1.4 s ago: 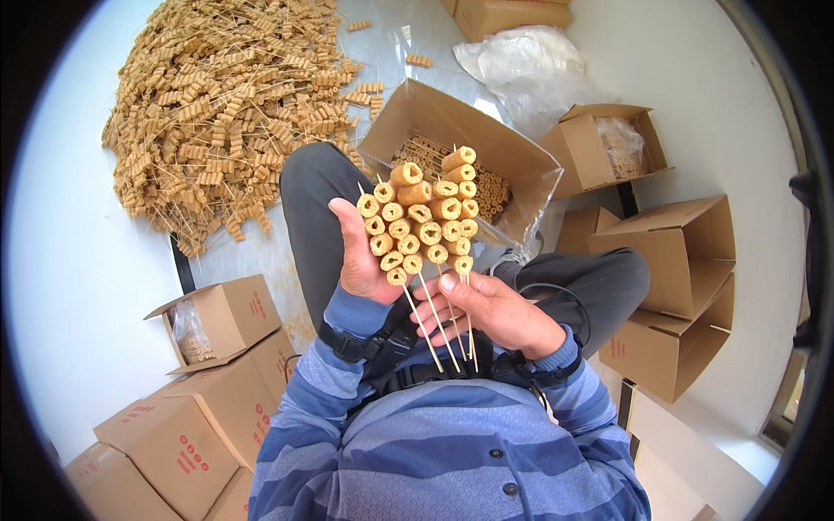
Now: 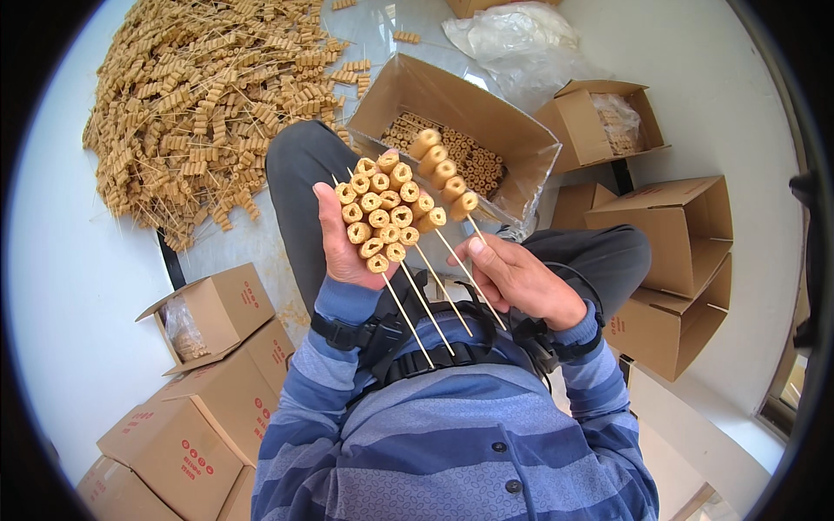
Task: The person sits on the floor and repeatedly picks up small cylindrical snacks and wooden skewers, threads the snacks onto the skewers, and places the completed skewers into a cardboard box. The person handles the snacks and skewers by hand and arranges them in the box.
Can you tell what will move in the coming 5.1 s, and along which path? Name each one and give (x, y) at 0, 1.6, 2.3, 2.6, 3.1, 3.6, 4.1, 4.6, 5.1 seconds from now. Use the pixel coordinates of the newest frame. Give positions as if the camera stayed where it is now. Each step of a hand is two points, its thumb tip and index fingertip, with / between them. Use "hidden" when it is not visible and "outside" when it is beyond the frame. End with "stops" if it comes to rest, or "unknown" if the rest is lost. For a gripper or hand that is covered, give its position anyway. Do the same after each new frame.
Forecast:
bunch of skewered snack rolls: (397, 208) (389, 174) (434, 91) (449, 88) (417, 104) (409, 110) (405, 114) (403, 117) (411, 110)
left hand: (306, 188)/(393, 157) (364, 186)/(380, 127) (379, 92)/(410, 89) (401, 109)/(388, 97) (407, 175)/(401, 172) (401, 194)/(407, 194) (407, 197)/(414, 196) stops
right hand: (473, 238)/(457, 264) (380, 240)/(434, 134) (427, 143)/(464, 102) (440, 121)/(473, 94) (421, 140)/(430, 100) (415, 144)/(421, 106) (407, 146)/(417, 111) (413, 147)/(417, 114) (435, 129)/(435, 118)

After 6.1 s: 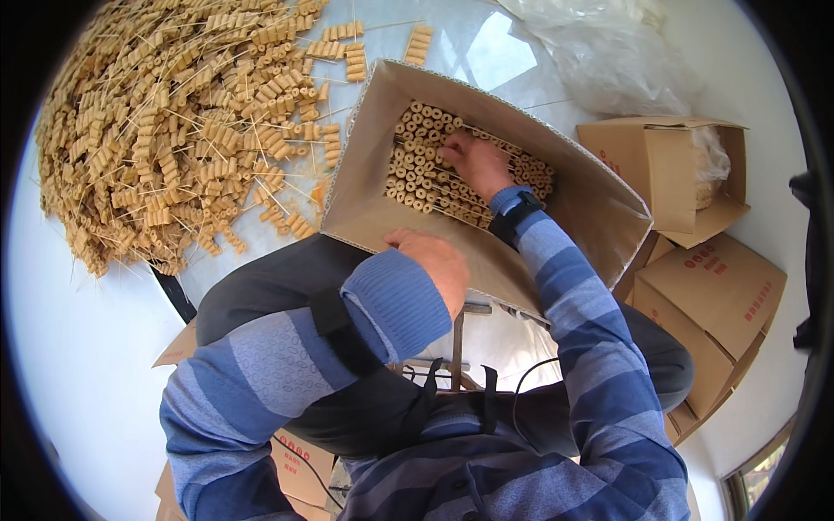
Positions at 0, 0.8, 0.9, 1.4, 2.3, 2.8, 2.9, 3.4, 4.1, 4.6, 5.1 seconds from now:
bunch of skewered snack rolls: hidden hidden hidden hidden hidden hidden hidden hidden hidden (347, 153) (392, 123)
left hand: (418, 289)/(435, 269) (424, 288)/(435, 268) (423, 286)/(432, 265) (421, 294)/(434, 275) (424, 289)/(430, 283) (427, 283)/(431, 282) (428, 279)/(430, 279) (431, 275)/(433, 273) (321, 250)/(326, 150) (328, 206)/(324, 196) (403, 141)/(374, 94)
right hand: (442, 151)/(451, 148) (461, 138)/(464, 136) (457, 132)/(459, 122) (457, 179)/(463, 187) (440, 156)/(439, 165) (435, 166)/(437, 168) (433, 164)/(436, 167) (407, 171)/(432, 165) (494, 291)/(484, 255) (538, 304)/(549, 301) (536, 327)/(538, 319)

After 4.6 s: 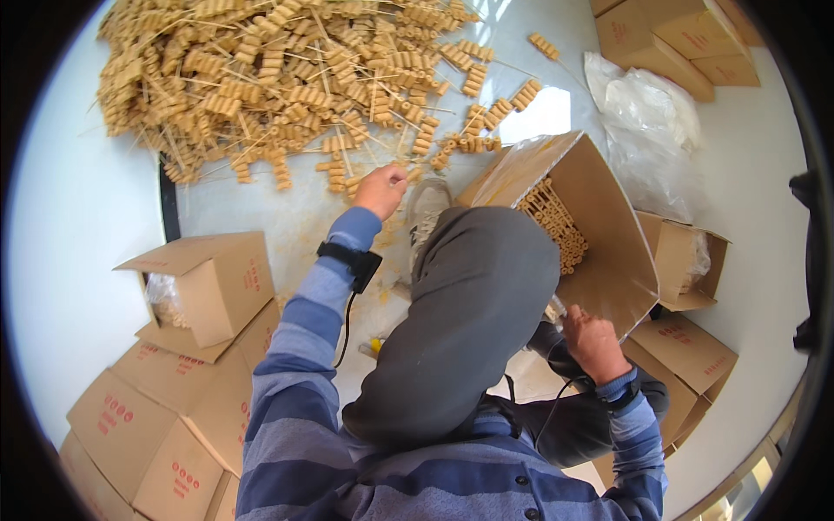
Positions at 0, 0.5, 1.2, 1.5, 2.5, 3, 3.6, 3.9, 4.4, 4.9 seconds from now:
bunch of skewered snack rolls: (446, 147) (484, 143) (432, 112) (480, 94) (539, 60) (602, 37) (627, 37) (631, 46) (625, 63) (630, 87)
left hand: (407, 183)/(403, 174) (478, 161)/(475, 112) (423, 140)/(419, 102) (433, 121)/(467, 72) (491, 149)/(521, 138) (536, 110)/(562, 116) (358, 181)/(324, 164) (370, 197)/(344, 196) (387, 228)/(390, 227) (382, 216)/(391, 200)
right hand: (565, 323)/(574, 322) (560, 340)/(563, 334) (585, 326)/(591, 293) (587, 159)/(599, 103) (533, 131)/(525, 150) (590, 55)/(555, 48) (624, 73)/(605, 69) (633, 89)/(613, 87) (628, 112)/(607, 114) (633, 141)/(615, 146)

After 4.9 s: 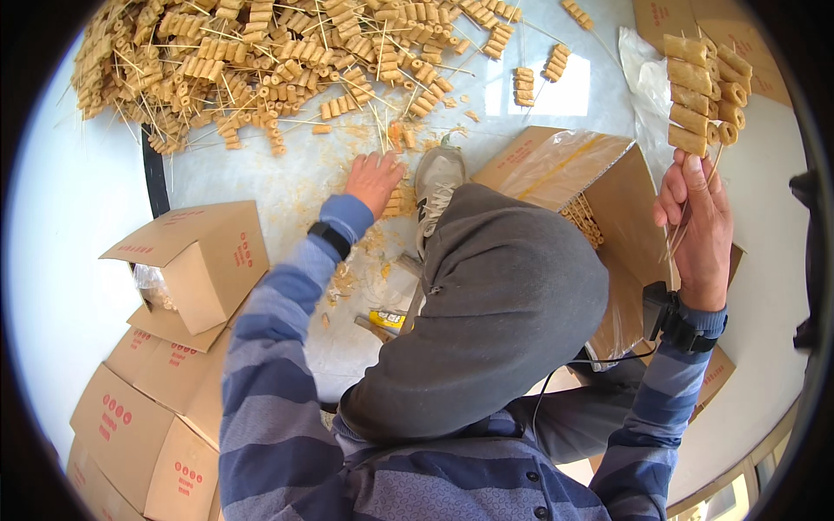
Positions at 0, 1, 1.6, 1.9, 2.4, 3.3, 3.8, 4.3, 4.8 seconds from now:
bunch of skewered snack rolls: (704, 94) (736, 190) (692, 365) (658, 429) (657, 428) (647, 414) (631, 398) (607, 412) (598, 422)
left hand: (386, 185)/(397, 167) (374, 177)/(364, 160) outside/(696, 400) (651, 517)/(700, 392) (649, 520)/(693, 398) (635, 469)/(676, 397) (603, 434)/(652, 388) (577, 435)/(635, 372) (560, 474)/(631, 364)
right hand: (694, 154)/(671, 151) (710, 246)/(693, 241) (631, 420)/(608, 396) (609, 442)/(581, 435) (598, 436)/(587, 430) (606, 424)/(587, 420) (596, 424)/(575, 405) (577, 451)/(542, 434) (597, 449)/(585, 418)

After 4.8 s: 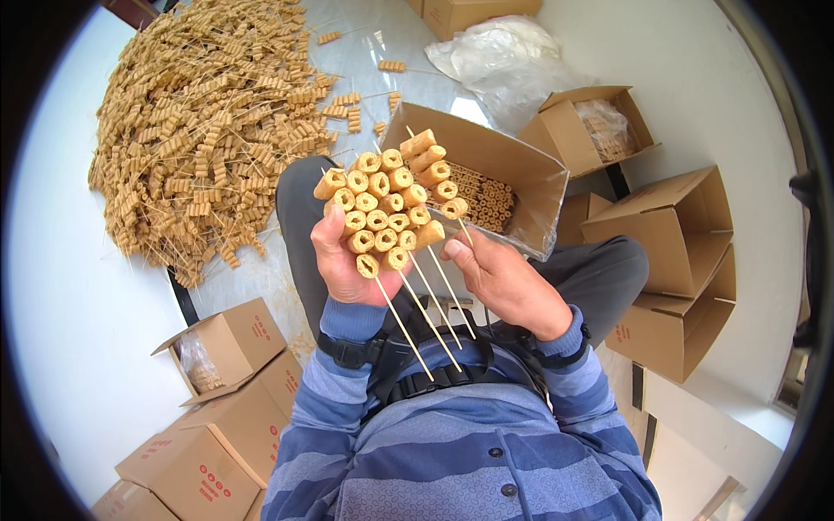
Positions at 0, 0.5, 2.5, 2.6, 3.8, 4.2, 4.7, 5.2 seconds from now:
bunch of skewered snack rolls: (388, 203) (389, 213) (468, 182) (476, 168) (488, 220) (492, 224) (490, 228) (491, 220)
left hand: (322, 207)/(376, 163) (327, 207)/(390, 164) (454, 215)/(445, 168) (465, 206)/(450, 159) (474, 244)/(493, 217) (479, 243)/(494, 214) (479, 226)/(491, 217) (456, 210)/(450, 210)
right hand: (451, 241)/(452, 245) (439, 273)/(431, 302) (450, 259)/(480, 192) (460, 259)/(487, 194) (519, 243)/(505, 225) (519, 244)/(505, 225) (513, 240)/(506, 224) (508, 252)/(499, 233)

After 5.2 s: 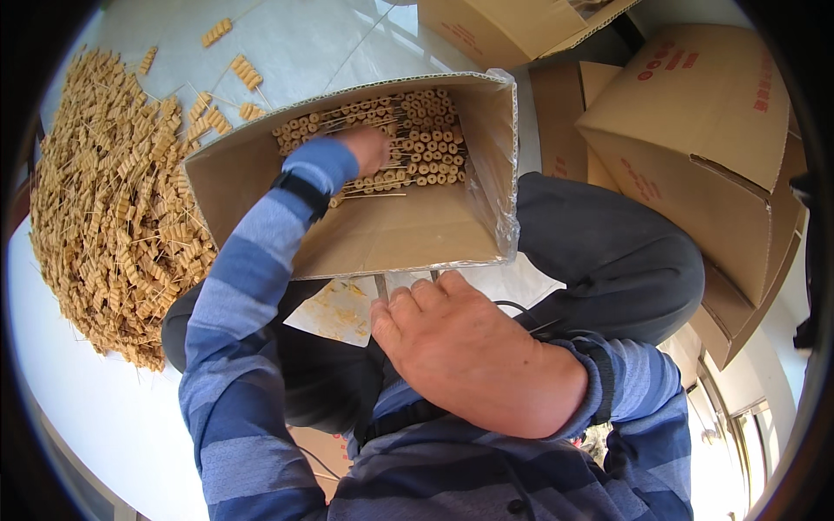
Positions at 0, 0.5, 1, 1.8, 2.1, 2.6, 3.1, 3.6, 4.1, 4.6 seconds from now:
left hand: (383, 160)/(376, 160) (396, 178)/(377, 174) (401, 175)/(382, 171) (225, 201)/(224, 180) (146, 328)/(146, 317) (186, 259)/(178, 254) (173, 240)/(165, 228) (168, 228)/(168, 233) (205, 209)/(191, 214) (204, 218)/(208, 218)
right hand: (417, 340)/(397, 304) (413, 330)/(394, 292) (416, 327)/(397, 289) (435, 295)/(420, 277) (404, 290)/(397, 271) (364, 306)/(349, 276) (352, 284)/(341, 262) stops

